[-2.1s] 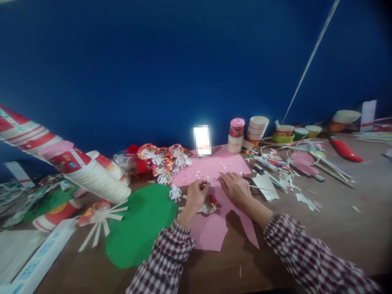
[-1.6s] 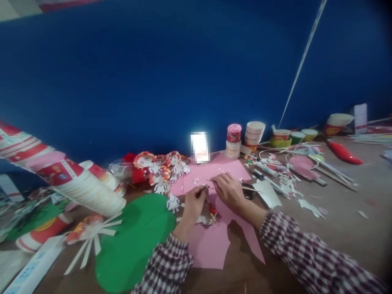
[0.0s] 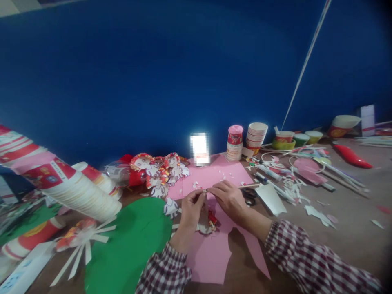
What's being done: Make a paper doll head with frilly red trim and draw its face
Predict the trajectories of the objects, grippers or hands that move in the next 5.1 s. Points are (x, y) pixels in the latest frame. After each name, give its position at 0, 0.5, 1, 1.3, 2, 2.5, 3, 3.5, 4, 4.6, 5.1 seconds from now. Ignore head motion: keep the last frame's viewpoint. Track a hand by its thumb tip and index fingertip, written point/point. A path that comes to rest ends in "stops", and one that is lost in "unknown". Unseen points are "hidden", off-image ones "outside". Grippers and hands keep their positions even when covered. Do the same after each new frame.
left hand: (206, 193)/(207, 192) (206, 194)/(208, 194) (203, 190)/(204, 199) (204, 191)/(204, 203) (205, 192)/(207, 200) (206, 193)/(208, 197) (207, 193)/(208, 200) stops

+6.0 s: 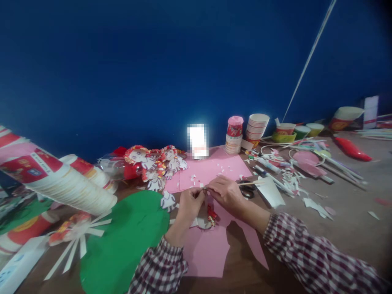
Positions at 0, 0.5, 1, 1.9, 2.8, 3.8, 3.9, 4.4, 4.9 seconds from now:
left hand: (205, 191)/(207, 197) (206, 189)/(206, 199) (206, 188)/(207, 194) (205, 186)/(203, 198) (207, 188)/(207, 195) (205, 189)/(203, 182) (206, 189)/(202, 181) (205, 187)/(204, 197) (205, 188)/(204, 199)

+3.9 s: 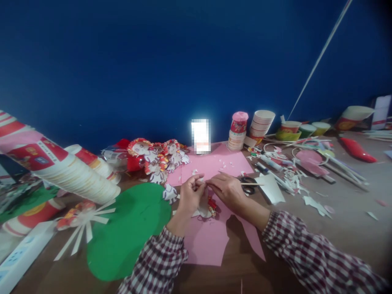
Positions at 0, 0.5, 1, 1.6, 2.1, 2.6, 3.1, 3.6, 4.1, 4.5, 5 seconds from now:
left hand: (207, 183)/(204, 175) (206, 182)/(206, 191) (207, 182)/(205, 193) (206, 183)/(207, 190) (207, 184)/(206, 181) (204, 181)/(205, 178) (207, 181)/(202, 195) (206, 182)/(203, 194) (206, 183)/(204, 194) (206, 184)/(207, 190) (205, 186)/(208, 185)

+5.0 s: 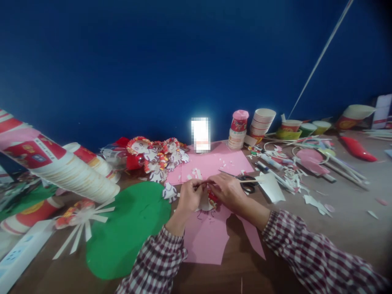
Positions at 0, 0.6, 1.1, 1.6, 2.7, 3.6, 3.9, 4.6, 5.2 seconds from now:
left hand: (205, 185)/(208, 183) (205, 185)/(209, 183) (206, 185)/(209, 183) (205, 187)/(208, 185) (205, 184)/(208, 188) (205, 186)/(208, 184) (206, 186)/(208, 185) (205, 184)/(206, 191) (205, 185)/(207, 188)

